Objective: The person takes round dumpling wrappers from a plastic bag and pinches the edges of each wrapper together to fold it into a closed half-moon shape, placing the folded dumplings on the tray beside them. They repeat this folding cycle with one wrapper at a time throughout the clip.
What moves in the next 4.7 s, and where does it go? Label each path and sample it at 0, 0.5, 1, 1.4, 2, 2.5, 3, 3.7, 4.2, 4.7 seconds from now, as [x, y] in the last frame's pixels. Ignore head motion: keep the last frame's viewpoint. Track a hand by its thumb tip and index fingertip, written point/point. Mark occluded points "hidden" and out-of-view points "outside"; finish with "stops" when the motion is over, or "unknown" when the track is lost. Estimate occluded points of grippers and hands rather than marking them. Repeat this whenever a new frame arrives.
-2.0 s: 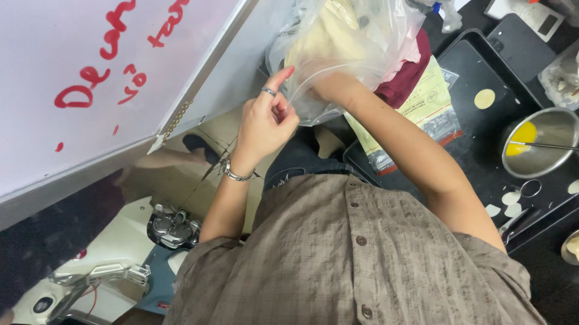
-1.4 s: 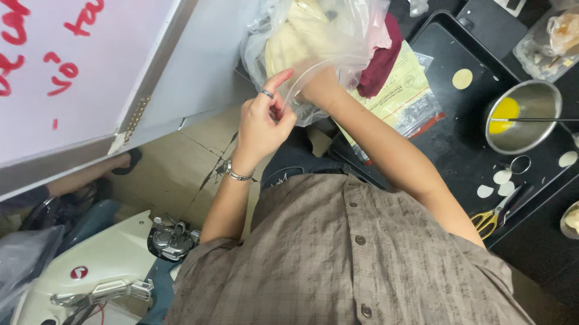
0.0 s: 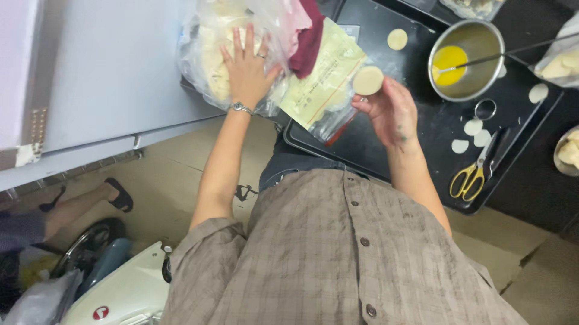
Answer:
clear plastic bag of dough: [233, 54] [244, 49] stops
stack of round dumpling wrappers: [367, 80] [407, 131] [419, 156] [411, 154] [406, 157] [392, 133] [420, 138] stops
thin white round sheet: hidden hidden hidden hidden [418, 165] [428, 150] hidden hidden hidden hidden
left hand: [280, 68]/[268, 30] [409, 154]/[402, 135] [412, 177]/[406, 161] [402, 174]/[396, 162] [395, 162]/[389, 152] [376, 123]/[386, 107] [410, 159]/[408, 148] [409, 155]/[415, 147] [411, 156]/[415, 149] [412, 156]/[409, 149]
right hand: [388, 78]/[365, 76] [408, 148]/[417, 138] [423, 175]/[430, 166] [415, 174]/[421, 163] [433, 167]/[435, 167] [451, 164]/[450, 162] [422, 160]/[431, 149] stops

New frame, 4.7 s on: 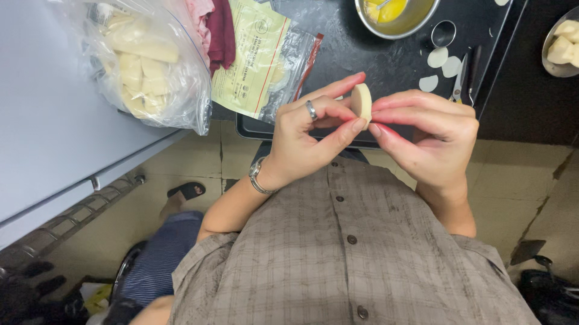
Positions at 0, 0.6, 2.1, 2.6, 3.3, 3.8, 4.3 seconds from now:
left hand: [359, 126]/[355, 119] [357, 135]/[348, 123] [359, 135]/[350, 123] [359, 136]/[349, 123] [357, 137]/[353, 129] [359, 139]/[351, 127] [356, 135]/[355, 125]
right hand: [373, 125]/[376, 111] [370, 131]/[372, 120] [372, 135]/[373, 119] [368, 129]/[372, 121] [370, 132]/[374, 120] [370, 132]/[377, 123] [365, 134]/[381, 112]

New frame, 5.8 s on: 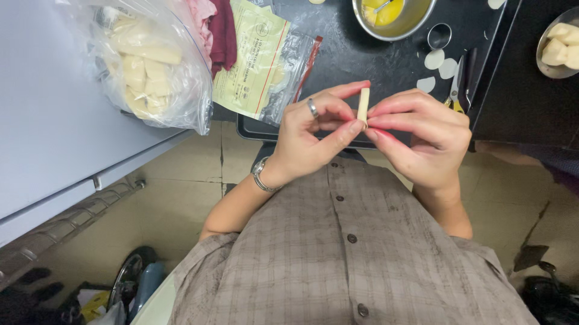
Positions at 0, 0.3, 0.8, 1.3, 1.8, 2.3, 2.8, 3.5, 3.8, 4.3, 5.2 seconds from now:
left hand: [358, 127]/[353, 114] [358, 132]/[356, 121] [358, 132]/[355, 120] [347, 117]/[345, 117] [358, 133]/[354, 123] [356, 134]/[356, 121] [356, 134]/[355, 121] [355, 136]/[354, 122] [355, 133]/[353, 121] stops

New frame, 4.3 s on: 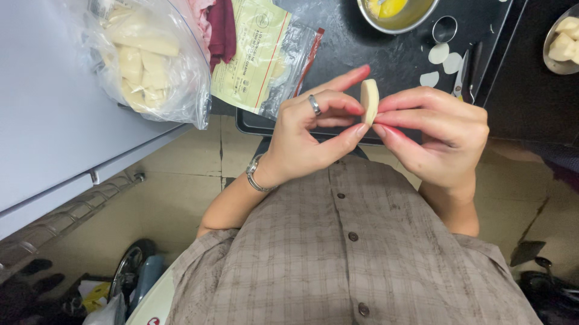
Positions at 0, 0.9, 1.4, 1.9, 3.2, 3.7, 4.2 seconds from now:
right hand: [377, 123]/[381, 111] [376, 123]/[379, 111] [375, 126]/[379, 112] [374, 124]/[378, 111] [366, 121]/[370, 110] [369, 124]/[375, 115] [365, 107]/[376, 102]

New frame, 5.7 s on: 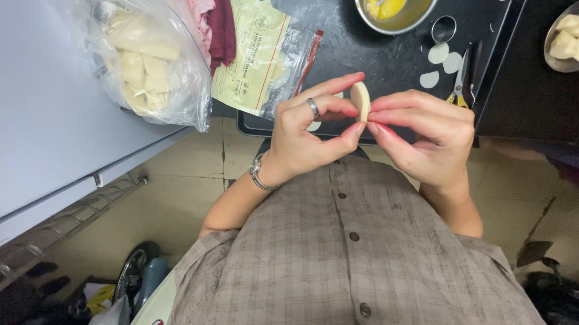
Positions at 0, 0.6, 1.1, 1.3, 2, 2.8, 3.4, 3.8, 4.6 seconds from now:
stack of round dumpling wrappers: [361, 101] [361, 102] [359, 99] [359, 100] [363, 102] [364, 117] [359, 128] [360, 124] [344, 118]
thin white round sheet: hidden hidden hidden hidden hidden [379, 117] [376, 110] [376, 119] [396, 86]
left hand: [359, 125]/[354, 111] [358, 127]/[355, 114] [357, 125]/[352, 113] [356, 126]/[351, 114] [359, 127]/[361, 112] [359, 133]/[356, 122] [353, 143]/[344, 131] [358, 138]/[351, 131] [338, 126]/[325, 128]
right hand: [372, 122]/[376, 112] [373, 123]/[375, 113] [370, 122]/[374, 112] [368, 122]/[375, 115] [366, 119]/[376, 108] [363, 135]/[363, 108] [370, 109]/[378, 105] [387, 144]/[370, 87] [407, 79]/[392, 74]

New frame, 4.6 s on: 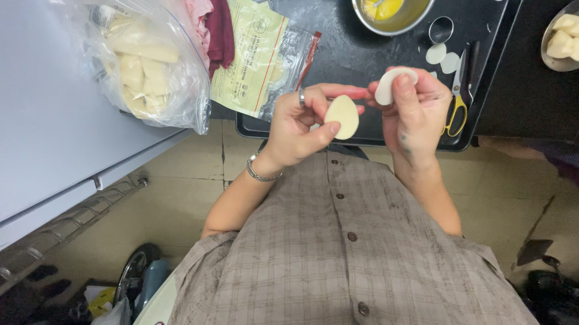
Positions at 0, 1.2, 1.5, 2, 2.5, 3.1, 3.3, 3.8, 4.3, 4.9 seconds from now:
stack of round dumpling wrappers: [342, 117] [352, 107] [353, 105] [353, 107] [353, 108] [352, 110] [350, 110] [355, 112] [329, 105] [349, 103]
thin white round sheet: [394, 85] [332, 90] [315, 92] [315, 92] [315, 92] hidden hidden hidden hidden hidden
thin white round sheet: hidden hidden hidden hidden hidden hidden hidden [367, 121] [372, 104] hidden
left hand: [337, 125]/[324, 127] [350, 130]/[344, 120] [350, 131]/[347, 121] [349, 134]/[346, 124] [349, 136]/[347, 128] [349, 135]/[344, 129] [350, 132]/[342, 125] [353, 134]/[348, 128] [316, 114]/[312, 116] [349, 129]/[347, 117]
right hand: [405, 78]/[390, 73] [362, 122]/[365, 111] [364, 126]/[366, 114] [363, 126]/[367, 117] [364, 129]/[366, 118] [362, 128]/[364, 116] [361, 132]/[364, 120] [362, 120]/[367, 105] [381, 94]/[396, 73] [365, 122]/[367, 114]

